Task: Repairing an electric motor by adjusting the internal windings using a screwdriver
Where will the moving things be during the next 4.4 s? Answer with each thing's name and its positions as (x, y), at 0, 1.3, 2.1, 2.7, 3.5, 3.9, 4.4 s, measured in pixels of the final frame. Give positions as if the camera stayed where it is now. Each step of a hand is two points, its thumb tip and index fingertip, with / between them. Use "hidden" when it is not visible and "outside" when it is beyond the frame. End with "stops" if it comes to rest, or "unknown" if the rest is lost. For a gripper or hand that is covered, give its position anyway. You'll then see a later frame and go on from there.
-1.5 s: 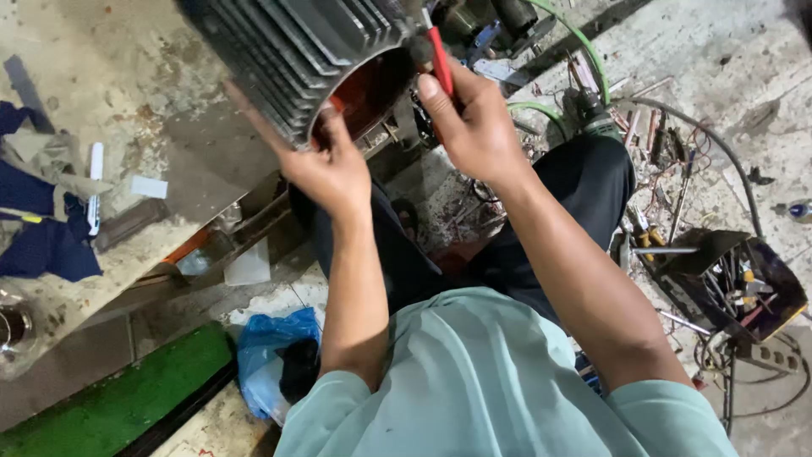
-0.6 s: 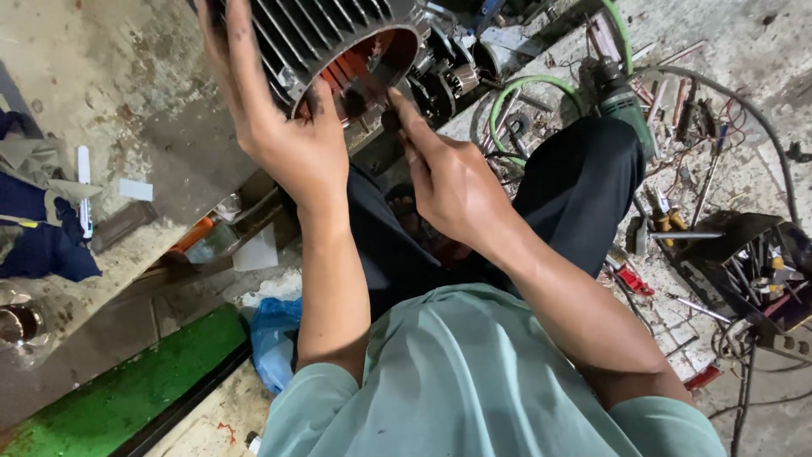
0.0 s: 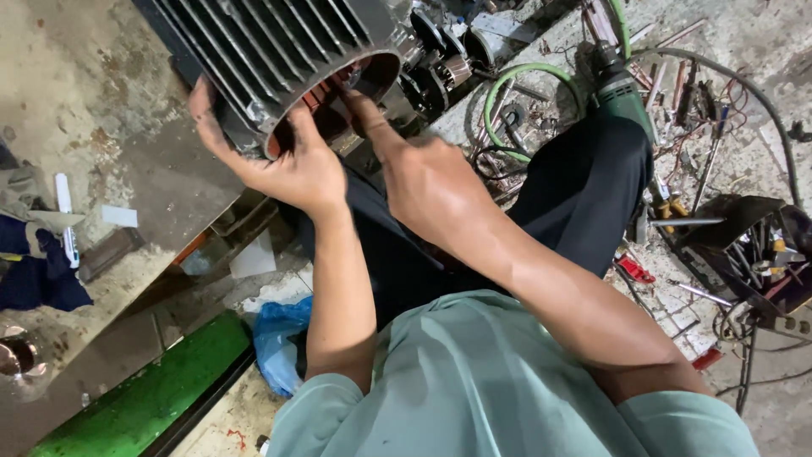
finned grey motor stator housing: (273, 53) (276, 63) (279, 56) (283, 66) (263, 77) (219, 101) (197, 121)
red utility knife: (370, 124) (371, 121) (391, 151) (386, 117) (424, 71) (428, 199) (342, 182)
left hand: (281, 102)/(195, 119) (293, 112)/(208, 130) (287, 101)/(214, 109) (291, 116)/(204, 117) (285, 140)/(194, 120) (235, 142)/(163, 136) (228, 165)/(141, 196)
right hand: (392, 157)/(362, 91) (382, 141)/(361, 80) (399, 163)/(383, 103) (403, 143)/(351, 90) (404, 102)/(409, 53) (427, 221)/(419, 196) (385, 226)/(350, 181)

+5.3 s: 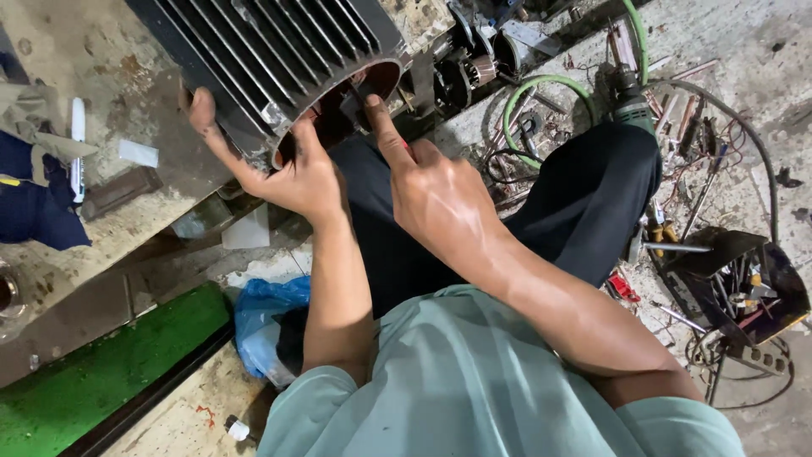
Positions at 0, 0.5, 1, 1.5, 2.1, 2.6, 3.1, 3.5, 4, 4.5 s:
finned grey motor stator housing: (273, 61) (265, 63) (272, 62) (265, 56) (339, 39) (334, 35) (340, 45) (332, 43) (343, 39) (343, 50)
red utility knife: (387, 129) (415, 154) (390, 133) (397, 126) (408, 139) (395, 117) (413, 120) (407, 126) (405, 120) (411, 130)
left hand: (290, 121)/(211, 137) (277, 109)/(195, 126) (285, 109)/(203, 125) (284, 107)/(197, 126) (309, 50)/(255, 2) (319, 40)/(257, 4) (281, 100)/(250, 7) (273, 89)/(250, 28) (279, 92)/(267, 9) (281, 119)/(247, 12)
right hand: (408, 171)/(378, 102) (448, 199)/(416, 143) (408, 165)/(387, 100) (431, 159)/(370, 104) (424, 177)/(385, 116) (411, 152)/(379, 82) (428, 141)/(412, 90) (425, 148)/(408, 87) (417, 140)/(401, 87) (446, 173)/(398, 101)

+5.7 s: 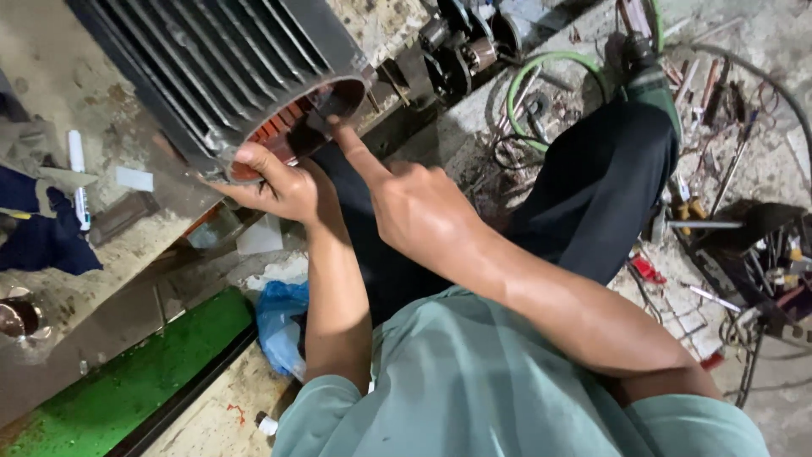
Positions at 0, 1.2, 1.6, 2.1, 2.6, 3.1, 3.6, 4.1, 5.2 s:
finned grey motor stator housing: (222, 66) (210, 66) (215, 69) (226, 75) (239, 86) (240, 89) (236, 69) (240, 88) (256, 77)
red utility knife: (355, 150) (365, 151) (351, 139) (351, 145) (338, 192) (322, 184) (369, 199) (365, 200) (296, 212)
left hand: (238, 155)/(178, 162) (239, 152)/(190, 171) (237, 152)/(174, 162) (249, 155)/(194, 168) (241, 159)/(176, 166) (228, 201)/(165, 151) (249, 169)/(201, 161) (252, 181)/(191, 165) (242, 177)/(242, 145)
right hand: (394, 196)/(348, 126) (382, 186)/(358, 122) (359, 157)/(332, 99) (384, 172)/(334, 116) (373, 228)/(313, 178) (344, 222)/(299, 165) (384, 219)/(363, 166) (385, 233)/(370, 177) (305, 235)/(284, 158)

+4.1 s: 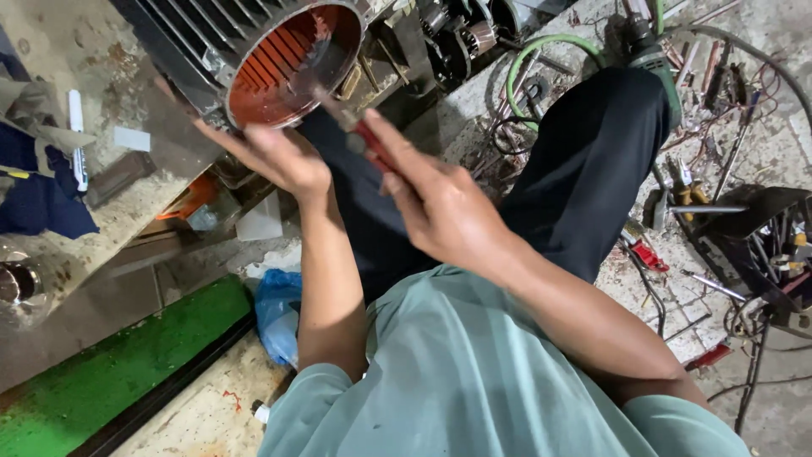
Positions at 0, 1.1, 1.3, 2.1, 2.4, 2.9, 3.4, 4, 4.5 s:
finned grey motor stator housing: (244, 41) (260, 46) (260, 46) (307, 17) (311, 8) outside outside outside outside
red utility knife: (368, 140) (297, 152) (340, 157) (441, 22) (464, 20) (426, 90) (410, 76) (456, 85) (428, 96)
left hand: (254, 135)/(194, 122) (246, 149)/(246, 116) (251, 122)/(207, 111) (283, 35)/outside (289, 36)/outside unknown
right hand: (387, 178)/(373, 112) (306, 174)/(286, 97) (353, 160)/(328, 115) (433, 50)/(421, 21) (455, 44)/outside (437, 120)/(433, 59) (425, 91)/(410, 30) (477, 137)/(444, 62) (450, 147)/(436, 75)

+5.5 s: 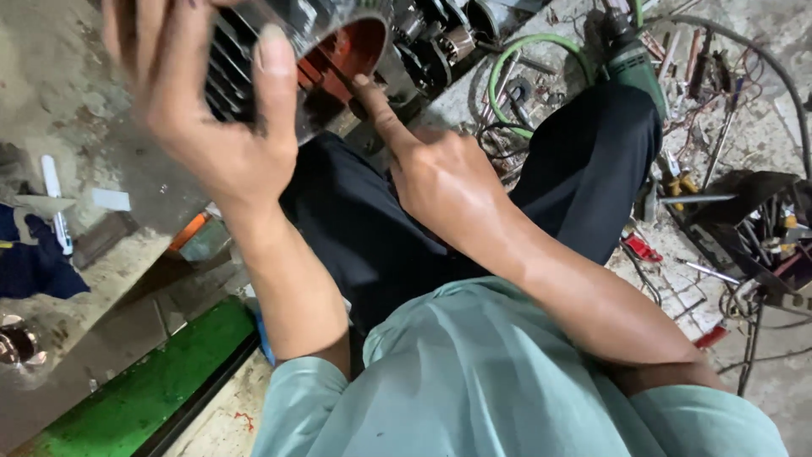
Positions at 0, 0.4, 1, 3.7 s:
finned grey motor stator housing: (277, 44) (275, 66) (268, 62) hidden
red utility knife: (376, 108) (371, 111) (394, 123) (515, 72)
right hand: (399, 146)/(367, 80) (409, 153)/(348, 96) (413, 169)/(393, 110) (485, 108)/(483, 95)

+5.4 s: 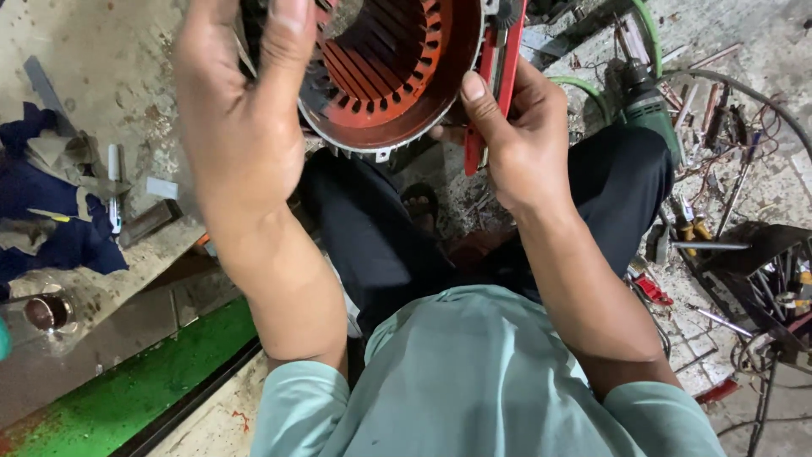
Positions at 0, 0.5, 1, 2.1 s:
finned grey motor stator housing: (368, 48) (358, 35) (339, 23) (319, 19)
red utility knife: (495, 70) (495, 55) (484, 49) (475, 34)
right hand: (470, 78)/(458, 60) (462, 71)/(454, 51) (455, 69)/(451, 43) (433, 50)/(434, 31)

